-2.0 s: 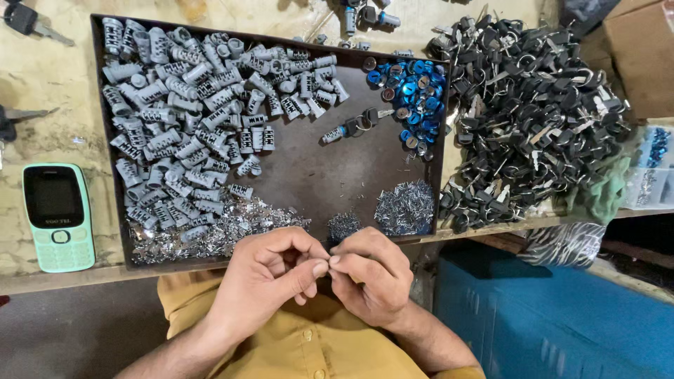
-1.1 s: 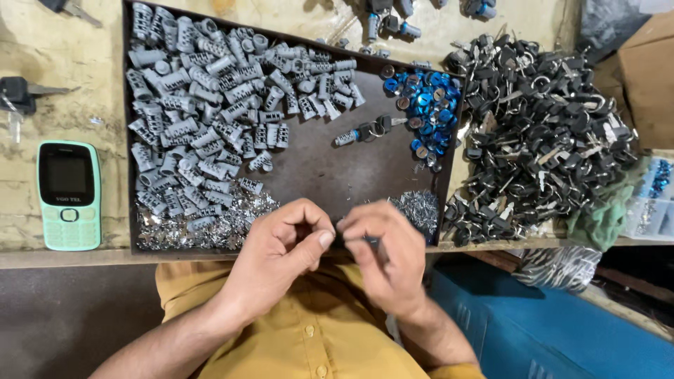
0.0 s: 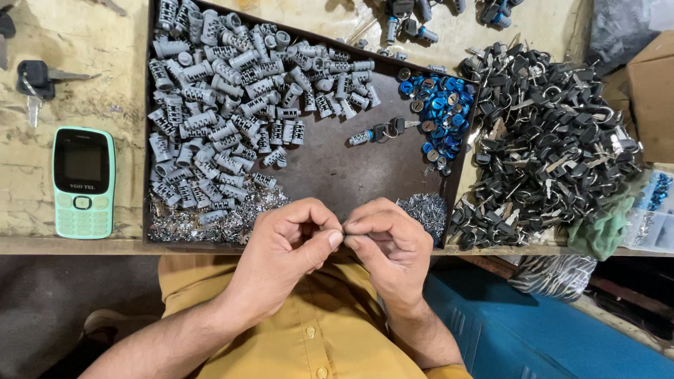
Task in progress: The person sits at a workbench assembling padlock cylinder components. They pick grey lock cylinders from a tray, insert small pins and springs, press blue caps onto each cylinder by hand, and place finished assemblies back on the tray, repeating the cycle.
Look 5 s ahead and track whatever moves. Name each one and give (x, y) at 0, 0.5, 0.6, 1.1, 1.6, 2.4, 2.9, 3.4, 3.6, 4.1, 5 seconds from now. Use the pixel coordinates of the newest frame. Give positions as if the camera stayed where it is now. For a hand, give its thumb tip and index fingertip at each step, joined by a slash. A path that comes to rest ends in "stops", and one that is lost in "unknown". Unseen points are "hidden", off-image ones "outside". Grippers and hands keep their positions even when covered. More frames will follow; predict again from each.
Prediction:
grey lock cylinder: (275, 157) (275, 157) (275, 157) (275, 157) (275, 157) (275, 157) (275, 157) (275, 157) (285, 157) (354, 205) (354, 205)
grey lock cylinder: (298, 132) (298, 132) (298, 132) (298, 132) (298, 132) (298, 132) (298, 132) (298, 132) (298, 132) (298, 132) (328, 130)
left hand: (338, 236)/(335, 239) (340, 238)/(339, 239) (337, 236)/(334, 236) (324, 239)/(322, 239) (323, 245)/(320, 245) (340, 233)/(340, 239) (343, 237)/(339, 241) (298, 218)/(295, 223) (268, 217)/(265, 222) (288, 225)/(286, 224) (289, 220)/(284, 223)
right hand: (351, 239)/(355, 229) (355, 236)/(359, 222) (385, 225)/(389, 208) (435, 232)/(437, 222) (449, 217)/(443, 228) (349, 244)/(362, 240) (351, 246)/(364, 240) (344, 187)/(352, 170) (290, 178)/(303, 163) (418, 73)/(423, 61) (339, 139)/(336, 124)

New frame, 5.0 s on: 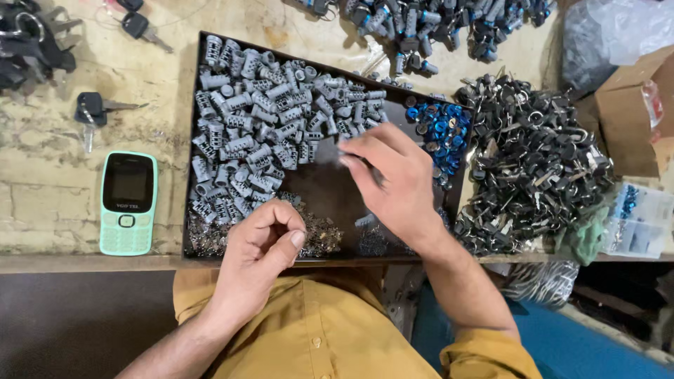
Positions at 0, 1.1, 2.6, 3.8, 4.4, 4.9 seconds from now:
grey lock cylinder: (343, 152) (348, 253) hidden hidden (338, 253) (316, 236)
blue cap: hidden hidden hidden (356, 235) (331, 251) (311, 233)
left hand: (302, 235)/(298, 238) (331, 254)/(325, 258) (301, 244)/(299, 239) (335, 259)/(332, 251) (329, 257)/(325, 214) (306, 238)/(314, 231)
right hand: (347, 159)/(346, 146) (333, 254)/(349, 239) (407, 190)/(417, 178) (361, 245)/(360, 225) (336, 286)/(337, 248) (374, 207)/(393, 169)

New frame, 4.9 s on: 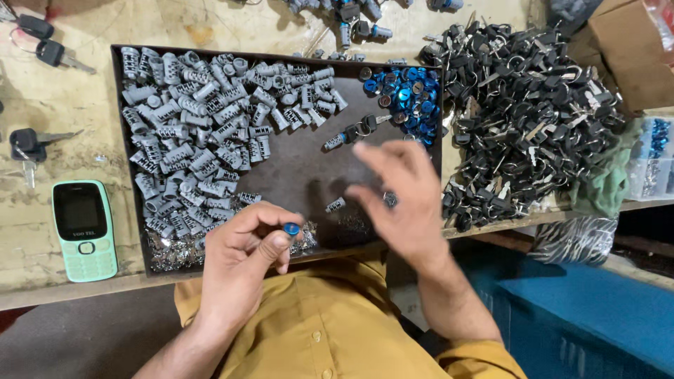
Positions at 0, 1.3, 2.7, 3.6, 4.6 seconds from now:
grey lock cylinder: (291, 232) (301, 240) (298, 247) (322, 277) hidden
black keys on ring with blue-capped cylinder: (357, 130) (321, 230) (345, 249) (340, 255) hidden
blue cap: (292, 228) (306, 240) (302, 246) (325, 271) hidden
left hand: (287, 234)/(295, 226) (302, 247)/(304, 223) (298, 249)/(305, 242) (295, 262)/(261, 206) (251, 220)/(247, 212)
right hand: (353, 192)/(363, 149) (328, 235)/(326, 187) (311, 276)/(319, 227) (326, 259)/(316, 250) (275, 224)/(269, 217)

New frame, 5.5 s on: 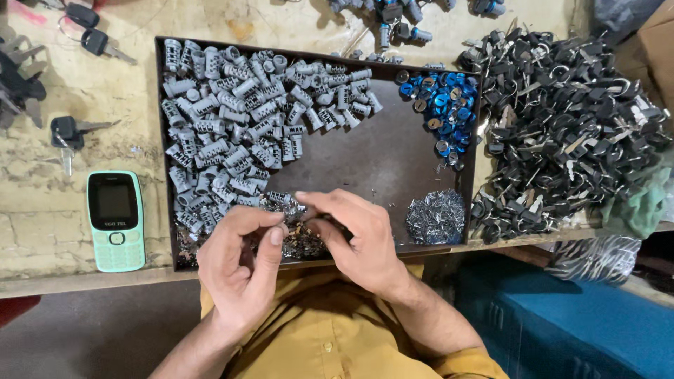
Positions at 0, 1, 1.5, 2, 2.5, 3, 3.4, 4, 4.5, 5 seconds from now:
left hand: (275, 227)/(273, 217) (305, 253)/(299, 253) (302, 259)/(294, 259) (347, 251)/(342, 255) (351, 253)/(349, 257) (348, 248)/(348, 247) (335, 251)/(332, 250) (351, 252)/(351, 254) (349, 248)/(351, 252) (349, 250)/(347, 250)
right hand: (321, 224)/(303, 200) (377, 200)/(384, 187) (388, 190)/(391, 183) (366, 248)/(365, 245) (368, 254)/(367, 247) (406, 232)/(410, 205) (452, 226)/(457, 220) (368, 260)/(375, 255) (360, 251)/(373, 247) (372, 247)/(383, 236)

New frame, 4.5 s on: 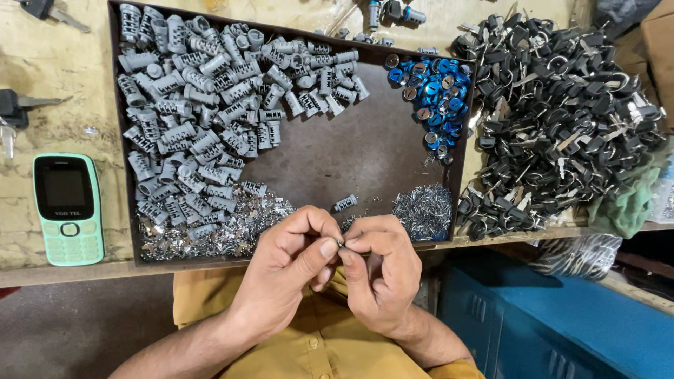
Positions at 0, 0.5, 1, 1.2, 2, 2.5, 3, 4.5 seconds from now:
grey lock cylinder: (345, 202) (345, 202) (365, 193) (371, 223) (338, 257) (333, 247) hidden (334, 240)
left hand: (332, 242)/(334, 245) (332, 244)/(330, 244) (309, 237)/(307, 239) (322, 245)/(316, 249) (328, 263)/(311, 263) (320, 252)/(319, 240) (303, 238)/(300, 231) (319, 259)/(316, 249)
right hand: (344, 245)/(357, 242) (356, 240)/(368, 230) (373, 197)/(372, 186) (374, 232)/(379, 217) (347, 250)/(342, 238) (342, 247)/(346, 235) (347, 208)/(351, 189) (345, 247)/(343, 225)

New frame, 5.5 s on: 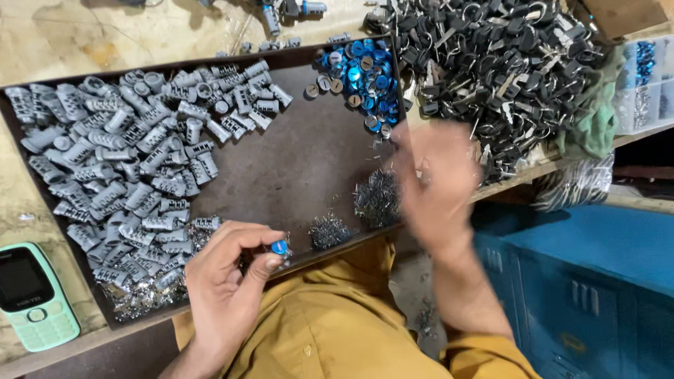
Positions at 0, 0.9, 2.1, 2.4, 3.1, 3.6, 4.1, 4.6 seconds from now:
grey lock cylinder: (280, 251) (283, 243) (277, 243) (271, 249) (277, 254) (251, 254) (282, 267) (264, 264)
blue cap: (279, 247) (284, 238) (278, 239) (271, 246) (284, 251) (264, 251) (270, 258) (276, 265)
black-headed keys on ring: hidden hidden (408, 169) (316, 240) (311, 239) (316, 245) (324, 236) (309, 260)
left hand: (279, 253)/(275, 237) (282, 241)/(277, 228) (277, 244)/(276, 230) (273, 249)/(269, 233) (281, 259)/(279, 237) (268, 257)/(260, 240) (282, 268)/(296, 264) (284, 271)/(275, 250)
right hand: (402, 151)/(396, 133) (429, 102)/(432, 85) (424, 184)/(430, 166) (328, 244)/(322, 229) (311, 246)/(295, 213) (310, 243)/(285, 222) (279, 295)/(292, 253) (305, 266)/(288, 239)

